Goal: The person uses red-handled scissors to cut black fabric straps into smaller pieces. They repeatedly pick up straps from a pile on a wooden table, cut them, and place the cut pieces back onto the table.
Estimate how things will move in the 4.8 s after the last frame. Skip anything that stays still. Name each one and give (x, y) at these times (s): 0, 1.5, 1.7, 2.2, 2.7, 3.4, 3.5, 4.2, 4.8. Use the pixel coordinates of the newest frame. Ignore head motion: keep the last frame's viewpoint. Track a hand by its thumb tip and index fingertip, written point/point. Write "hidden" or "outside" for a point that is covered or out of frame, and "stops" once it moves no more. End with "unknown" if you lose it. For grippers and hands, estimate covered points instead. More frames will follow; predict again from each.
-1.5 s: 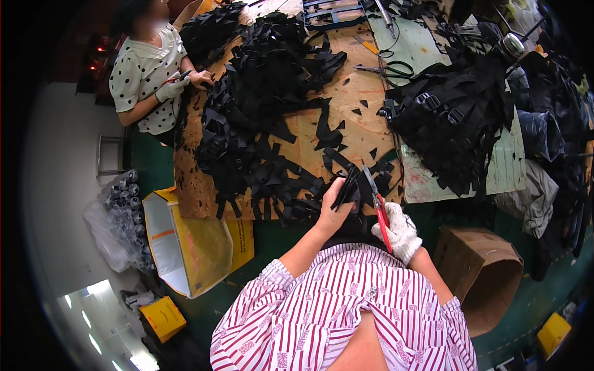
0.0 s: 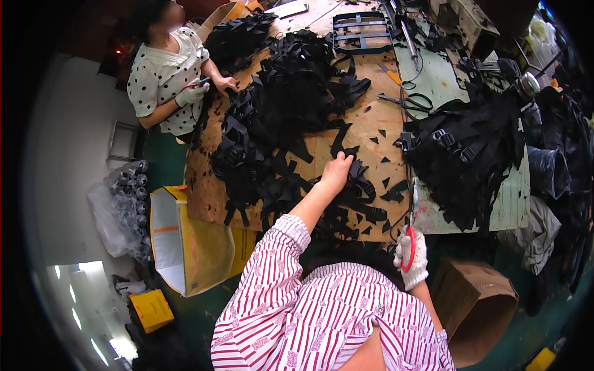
red-handled scissors: (411, 227) (411, 196) (414, 196) (401, 201) (385, 223) stops
bundle of black fabric straps: (351, 169) (365, 204) (363, 204) (360, 223) (338, 193) (348, 198) (348, 197) (358, 207) (354, 204)
left hand: (342, 168)/(349, 158) (376, 209)/(376, 204) (373, 215)/(375, 207) (363, 219)/(372, 202) (349, 193)/(351, 191) (359, 197)/(361, 193) (359, 196)/(360, 192) (364, 205)/(362, 201) (362, 203)/(361, 204)
right hand: (406, 235)/(404, 231) (389, 219)/(405, 207) (392, 215)/(406, 205) (382, 216)/(383, 209) (375, 251)/(388, 229) (373, 247)/(384, 231) (373, 246)/(382, 232) (377, 242)/(385, 227) (374, 242)/(382, 233)

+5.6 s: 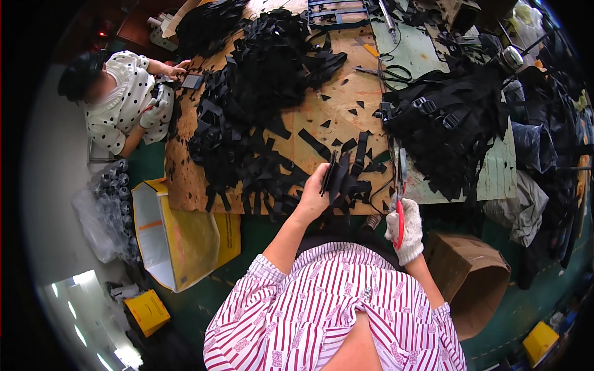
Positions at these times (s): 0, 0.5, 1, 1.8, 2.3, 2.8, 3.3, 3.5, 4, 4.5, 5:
red-handled scissors: (400, 198) (424, 206) (441, 213) (475, 209) (488, 215) (484, 203) (437, 187) (405, 180) (373, 180) (352, 180) (352, 179)
bundle of black fabric straps: (337, 176) (277, 114) (235, 79) (482, 34) (463, 72) (459, 121) hidden hidden hidden hidden hidden
left hand: (337, 188)/(337, 170) (301, 109)/(303, 101) (281, 66)/(284, 64) (508, 46)/(493, 41) (478, 77)/(460, 67) (488, 85)/(479, 72) (303, 177)/(293, 169) (293, 199)/(271, 185) (311, 154)/(295, 142) (271, 191)/(272, 187) (264, 166)/(262, 154)
right hand: (387, 215)/(396, 204) (409, 220)/(418, 210) (423, 225)/(431, 218) (464, 214)/(466, 211) (479, 222)/(480, 219) (473, 213)/(479, 201) (428, 203)/(432, 189) (398, 197)/(401, 185) (365, 205)/(372, 188) (349, 202)/(351, 188) (346, 202)/(350, 189)

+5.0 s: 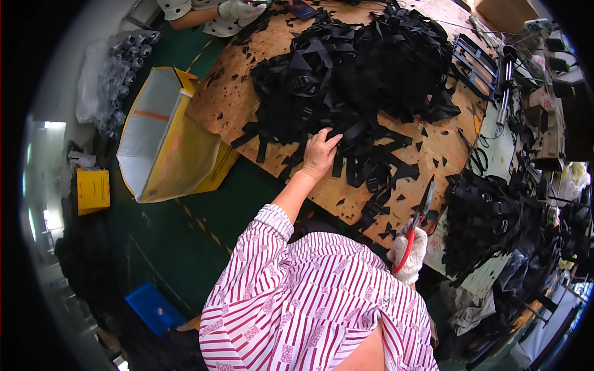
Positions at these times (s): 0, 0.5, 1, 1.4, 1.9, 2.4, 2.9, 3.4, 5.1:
red-handled scissors: (416, 224) (412, 219) (403, 196) (420, 194) (398, 211) (378, 216) (378, 218) (381, 216) (420, 228)
bundle of black fabric straps: (339, 141) (348, 152) (378, 188) (381, 194) (373, 175) (368, 175) (375, 187) (378, 191) (378, 205)
left hand: (333, 146)/(340, 135) (346, 154)/(343, 153) (372, 209)/(374, 208) (376, 206)/(385, 202) (364, 162)/(367, 168) (363, 163)/(364, 170) (371, 181)/(372, 187) (377, 187)/(375, 194) (373, 209)/(381, 206)
right hand: (400, 239)/(408, 229) (394, 234)/(404, 224) (381, 217)/(401, 201) (393, 207)/(411, 198) (381, 230)/(399, 214) (365, 245)/(382, 223) (365, 244)/(381, 223) (370, 242)/(383, 226) (408, 233)/(411, 230)

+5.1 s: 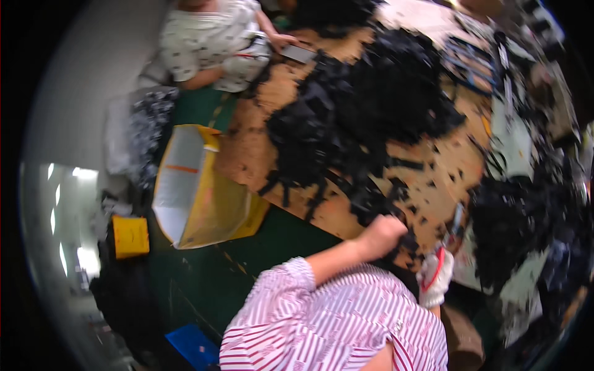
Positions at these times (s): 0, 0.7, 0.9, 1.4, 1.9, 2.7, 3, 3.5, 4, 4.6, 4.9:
red-handled scissors: (444, 247) (440, 245) (440, 247) (443, 250) (426, 247) (413, 241) (411, 240) (411, 241) (408, 240) (419, 226) (416, 222)
bundle of black fabric straps: (399, 232) (398, 230) (398, 229) (404, 193) (385, 194) (391, 200) (394, 208) (395, 213) (393, 219) (399, 237) (398, 238)
left hand: (395, 236)/(402, 232) (396, 243)/(408, 227) (396, 236)/(409, 225) (413, 199)/(416, 192) (398, 197)/(397, 210) (401, 206)/(395, 221) (404, 215)/(398, 227) (404, 221)/(392, 232) (399, 230)/(384, 239) (397, 253)/(396, 249) (393, 255)/(395, 251)
right hand: (433, 253)/(435, 250) (429, 255)/(434, 252) (429, 257)/(434, 254) (429, 263)/(435, 258) (414, 262)/(425, 252) (402, 263)/(422, 240) (401, 262)/(422, 238) (400, 261)/(417, 243) (401, 260)/(413, 247) (404, 246)/(419, 233) (402, 243)/(420, 227)

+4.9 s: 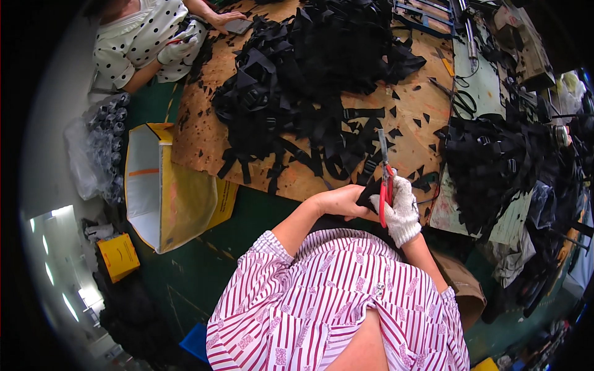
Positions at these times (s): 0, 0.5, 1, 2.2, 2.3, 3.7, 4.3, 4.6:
red-handled scissors: (386, 174) (409, 174) (422, 189) (419, 165) (419, 162) (393, 198) (385, 199) (385, 199)
bundle of black fabric straps: (369, 195) (345, 155) (224, 146) (368, 179) (369, 182) (347, 157) (355, 166) (355, 168)
left hand: (367, 213)/(369, 209) (341, 153)/(341, 139) (237, 124)/(250, 118) (367, 186)/(367, 178) (372, 191)/(372, 183) (358, 160)/(357, 161) (366, 172)/(364, 173) (366, 170)/(364, 172)
right hand: (374, 199)/(391, 179) (387, 196)/(404, 181) (402, 204)/(415, 196) (395, 185)/(411, 170) (396, 183)/(412, 167) (382, 227)/(398, 201) (376, 225)/(390, 206) (377, 223)/(389, 204)

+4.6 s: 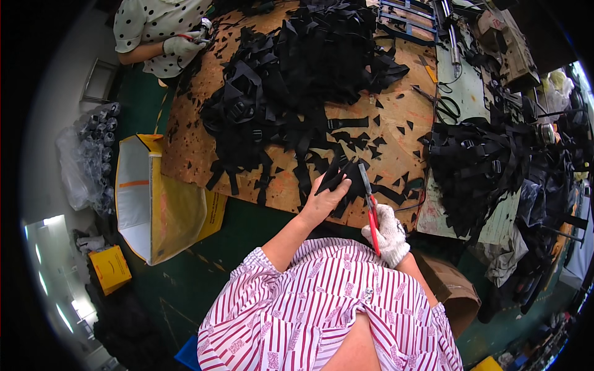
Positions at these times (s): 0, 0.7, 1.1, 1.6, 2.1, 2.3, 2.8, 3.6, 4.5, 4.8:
red-handled scissors: (370, 206) (369, 207) (373, 204) (397, 201) (394, 197) (390, 197) (387, 196) (395, 170) (386, 194) (374, 209)
bundle of black fabric straps: (340, 176) (337, 178) (346, 184) (307, 166) (170, 198) (232, 160) (279, 147) (360, 209) (335, 170) (336, 168)
left hand: (351, 178)/(348, 180) (348, 184)/(346, 186) (354, 193)/(350, 191) (317, 168)/(309, 153) (170, 174)/(177, 156) (248, 146)/(252, 145) (290, 146)/(288, 148) (363, 203)/(362, 195) (347, 175)/(347, 180) (344, 170)/(345, 178)
right hand: (363, 230)/(375, 210) (363, 232)/(376, 213) (366, 226)/(373, 213) (388, 213)/(392, 206) (383, 212)/(391, 205) (382, 212)/(387, 205) (378, 213)/(387, 205) (377, 190)/(390, 175) (374, 219)/(387, 201) (367, 235)/(381, 208)

